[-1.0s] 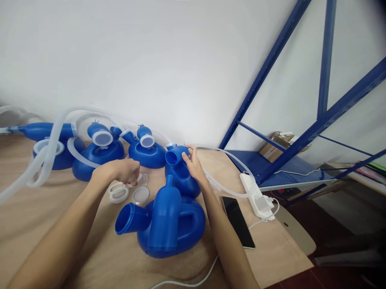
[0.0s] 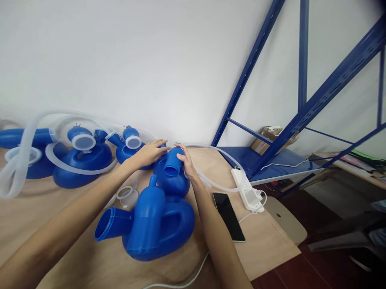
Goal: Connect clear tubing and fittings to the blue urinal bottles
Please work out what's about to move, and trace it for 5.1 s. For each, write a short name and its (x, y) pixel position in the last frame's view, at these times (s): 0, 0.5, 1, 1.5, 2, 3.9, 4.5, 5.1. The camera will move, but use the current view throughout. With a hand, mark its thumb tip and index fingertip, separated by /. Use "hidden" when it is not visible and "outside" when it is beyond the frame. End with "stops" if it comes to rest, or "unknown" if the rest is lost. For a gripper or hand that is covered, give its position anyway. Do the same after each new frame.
blue funnel attachment: (174, 161) (173, 163) (174, 164) (172, 168) (170, 172) (170, 163) (184, 162) (197, 161)
clear corrugated tube with fitting: (226, 155) (225, 154) (225, 154) (225, 154) (226, 154) hidden (188, 120) (232, 134)
left hand: (162, 152)/(169, 148) (164, 145)/(168, 144) (155, 146)/(164, 141) (158, 146)/(163, 141) (156, 136)/(162, 132) unknown
right hand: (176, 154)/(173, 145) (175, 157)/(171, 148) (176, 157)/(172, 151) (175, 160)/(168, 155) (173, 163)/(168, 156) (183, 143)/(175, 144) unknown

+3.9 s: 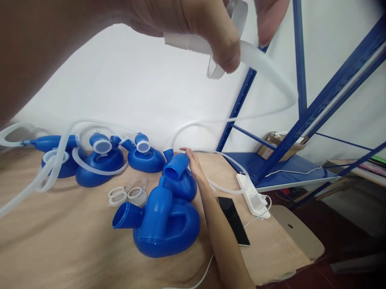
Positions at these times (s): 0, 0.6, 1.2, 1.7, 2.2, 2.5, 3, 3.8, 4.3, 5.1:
blue funnel attachment: (177, 166) (189, 165) (201, 164) (199, 167) (198, 168) (196, 166) (197, 159) (198, 165) (172, 155) (182, 154)
clear corrugated tube with fitting: hidden (195, 127) (237, 140) (237, 128) (238, 128) (237, 128) (217, 123) (197, 137) (206, 143) (225, 156)

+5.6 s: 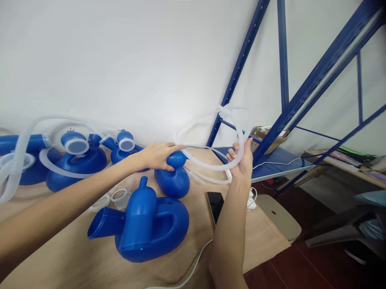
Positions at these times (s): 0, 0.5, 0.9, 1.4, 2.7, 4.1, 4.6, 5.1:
blue funnel attachment: (175, 160) (170, 160) (107, 162) hidden (132, 161) (181, 161) stops
clear corrugated tube with fitting: (226, 166) (217, 168) (200, 164) stops
translucent white ring: hidden hidden hidden hidden hidden (155, 166) (154, 165) (144, 161)
left hand: (174, 169)/(185, 145) (171, 172)/(180, 148) (113, 178)/(121, 144) unknown
right hand: (249, 134)/(237, 141) (227, 160)/(240, 158) (222, 149)/(225, 148) (188, 167)/(195, 158) (169, 178)/(166, 163) (185, 170)/(178, 163) stops

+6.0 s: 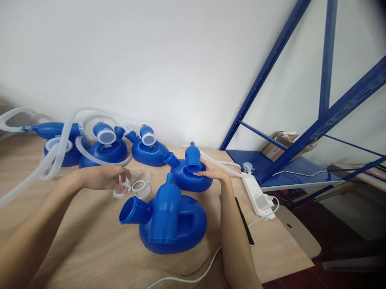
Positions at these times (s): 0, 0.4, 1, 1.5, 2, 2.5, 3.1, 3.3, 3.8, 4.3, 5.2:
blue urinal bottle with funnel attachment: (171, 220) (171, 220) (172, 184) (179, 172) (184, 165) stops
blue urinal bottle: (191, 176) (192, 176) (199, 177) (206, 179) (209, 177) stops
blue funnel attachment: (193, 158) (194, 157) (203, 155) (211, 153) (216, 153) stops
blue urinal bottle with white-capped funnel: (149, 150) (149, 150) (149, 150) (149, 150) (149, 150) (146, 150) (145, 157) (145, 165) (148, 171) stops
clear corrugated tube: (81, 108) (81, 108) (81, 108) (81, 108) (81, 108) (81, 108) (81, 108) (81, 108) (72, 119) (71, 118) (68, 117)
left hand: (125, 192)/(130, 184) (123, 230)/(145, 203) (170, 200)/(162, 187) (184, 185)/(179, 179) (187, 175)/(187, 167) (134, 150)/(132, 150) (129, 147)/(134, 138) (131, 149)/(138, 140) (132, 152)/(141, 151) (135, 153)/(140, 146) (134, 157)/(138, 144)

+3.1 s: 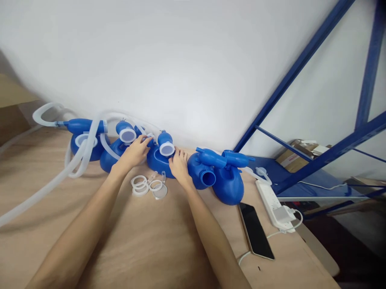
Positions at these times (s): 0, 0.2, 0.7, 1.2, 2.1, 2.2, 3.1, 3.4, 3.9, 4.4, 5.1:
blue urinal bottle with white-capped funnel: (163, 158) (164, 165) (166, 172) (167, 174) (167, 173) (167, 173) (164, 173) (164, 173) (164, 174) (164, 174) (167, 175)
clear corrugated tube: (106, 108) (106, 108) (101, 117) (101, 116) (98, 116) (99, 115) (106, 118) (107, 117) (108, 117) (108, 117) (100, 120)
left hand: (149, 147)/(153, 138) (150, 149)/(157, 140) (152, 152)/(159, 151) (155, 153)/(158, 146) (153, 157)/(157, 144) (151, 150)/(153, 140) (153, 146)/(154, 141) (152, 145)/(155, 141) (154, 144)/(157, 137) (154, 139)/(156, 136) (150, 142)/(147, 145)
right hand: (172, 157)/(175, 147) (172, 162)/(171, 157) (173, 167)/(169, 163) (171, 165)/(168, 161) (172, 166)/(169, 161) (171, 166)/(169, 162) (172, 170)/(172, 164) (172, 170)/(172, 165) (171, 169)/(172, 165) (171, 170)/(172, 165) (174, 170)/(171, 161)

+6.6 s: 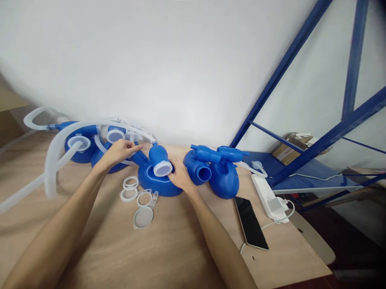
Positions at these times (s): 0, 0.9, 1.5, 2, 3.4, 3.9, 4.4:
clear corrugated tube: (84, 124) (83, 124) hidden hidden hidden (74, 129) (74, 129)
right hand: (166, 169)/(164, 164) (167, 170)/(164, 164) (167, 170)/(163, 166) (166, 171)/(163, 165) (167, 171)/(163, 165) (167, 170)/(163, 164) (164, 174)/(167, 151)

